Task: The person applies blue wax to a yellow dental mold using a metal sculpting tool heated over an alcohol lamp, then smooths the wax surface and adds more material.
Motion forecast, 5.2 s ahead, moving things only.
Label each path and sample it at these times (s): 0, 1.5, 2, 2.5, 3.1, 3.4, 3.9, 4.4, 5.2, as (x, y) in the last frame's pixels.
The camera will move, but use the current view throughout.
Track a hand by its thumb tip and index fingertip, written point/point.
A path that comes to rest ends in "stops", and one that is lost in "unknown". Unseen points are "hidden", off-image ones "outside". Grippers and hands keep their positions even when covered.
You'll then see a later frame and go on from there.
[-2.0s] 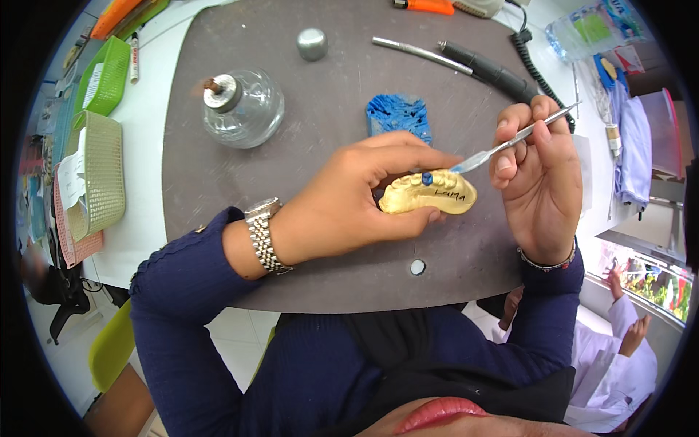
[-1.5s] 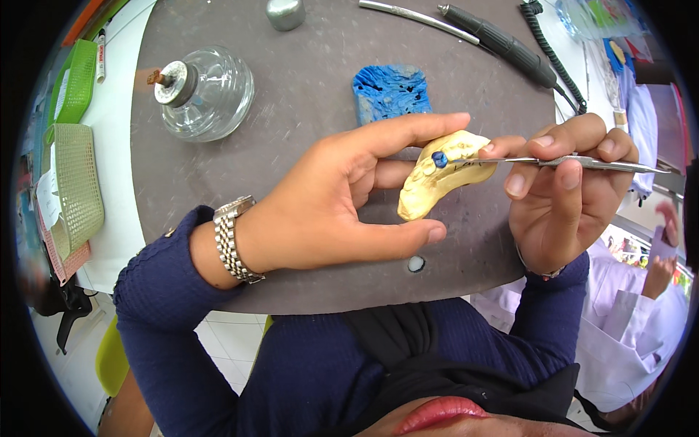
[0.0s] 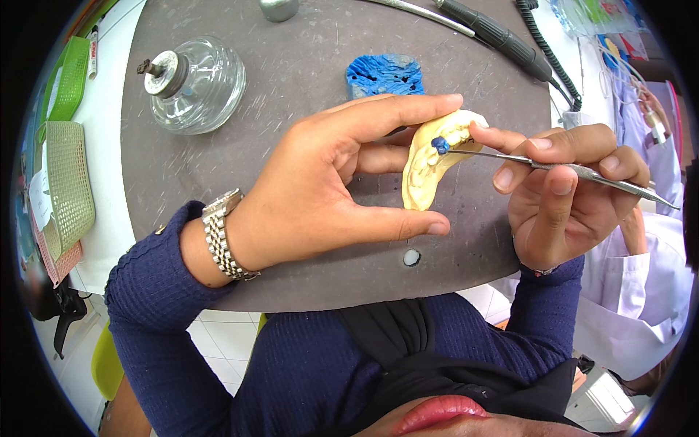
right hand: (573, 177)/(606, 141) (567, 177)/(605, 144) (563, 176)/(604, 145) (563, 171)/(601, 140) (562, 175)/(600, 141) stops

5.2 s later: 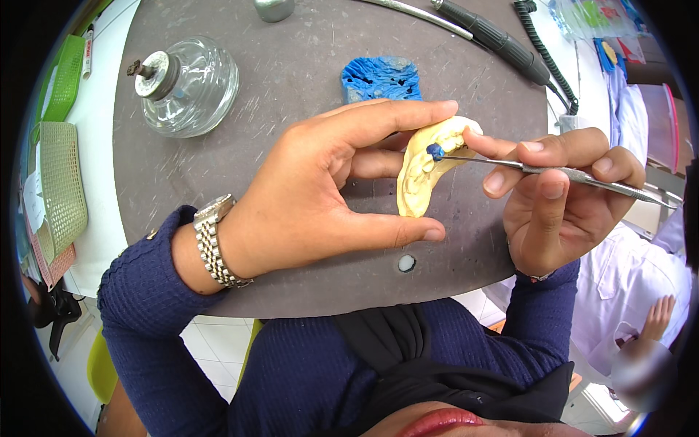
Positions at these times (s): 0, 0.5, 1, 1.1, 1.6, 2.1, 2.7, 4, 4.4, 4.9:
metal sculpting tool: (559, 173) (558, 173) (562, 172) (561, 170) (564, 185) (561, 188) (563, 185) (562, 112) stops
right hand: (560, 182)/(601, 149) (559, 183)/(599, 149) (566, 183)/(602, 147) (569, 181)/(601, 145) (561, 184)/(605, 161) (552, 191)/(606, 168) (558, 185)/(605, 162) (578, 118)/(584, 98) (570, 117)/(579, 96) (570, 116)/(578, 95)

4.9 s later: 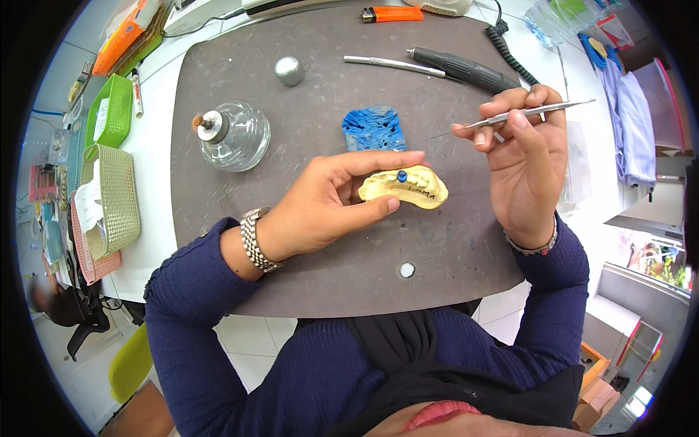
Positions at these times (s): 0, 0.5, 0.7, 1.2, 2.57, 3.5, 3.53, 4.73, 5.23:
yellow dental mold: (404, 187) (399, 186) (398, 185) (403, 222) (417, 199) (415, 201) (415, 202) (400, 207) (400, 207)
metal sculpting tool: (513, 114) (505, 112) (492, 108) (484, 96) (304, 62) (317, 41) (313, 31) (442, 68) (443, 67)
left hand: (399, 208)/(420, 157) (404, 210)/(409, 170) (401, 207)/(405, 169) (398, 232)/(417, 209) (411, 213)/(433, 186) (411, 215)/(429, 190) (411, 214)/(428, 190) (378, 160)/(369, 95) (376, 160)/(367, 96)
right hand: (519, 118)/(528, 98) (497, 116)/(505, 93) (487, 111)/(493, 84) (490, 93)/(486, 83) (323, 58)/(322, 49) (333, 38)/(333, 30) (341, 29)/(340, 21) (436, 68)/(442, 59) (437, 67)/(440, 60)

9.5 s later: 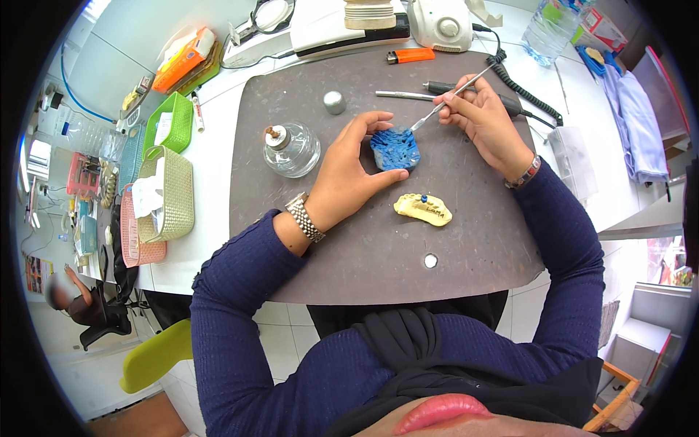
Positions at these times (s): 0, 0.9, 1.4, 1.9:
metal sculpting tool: (452, 96) (453, 95) (426, 73) (320, 47)
blue wax block: (394, 149) (396, 151) (407, 143) (415, 141)
left hand: (405, 177)/(388, 116) (405, 175)/(391, 118) (417, 164)/(402, 115) (426, 161)/(410, 120)
right hand: (450, 94)/(457, 87) (448, 95)/(456, 87) (442, 59)/(433, 57) (323, 36)/(322, 35)

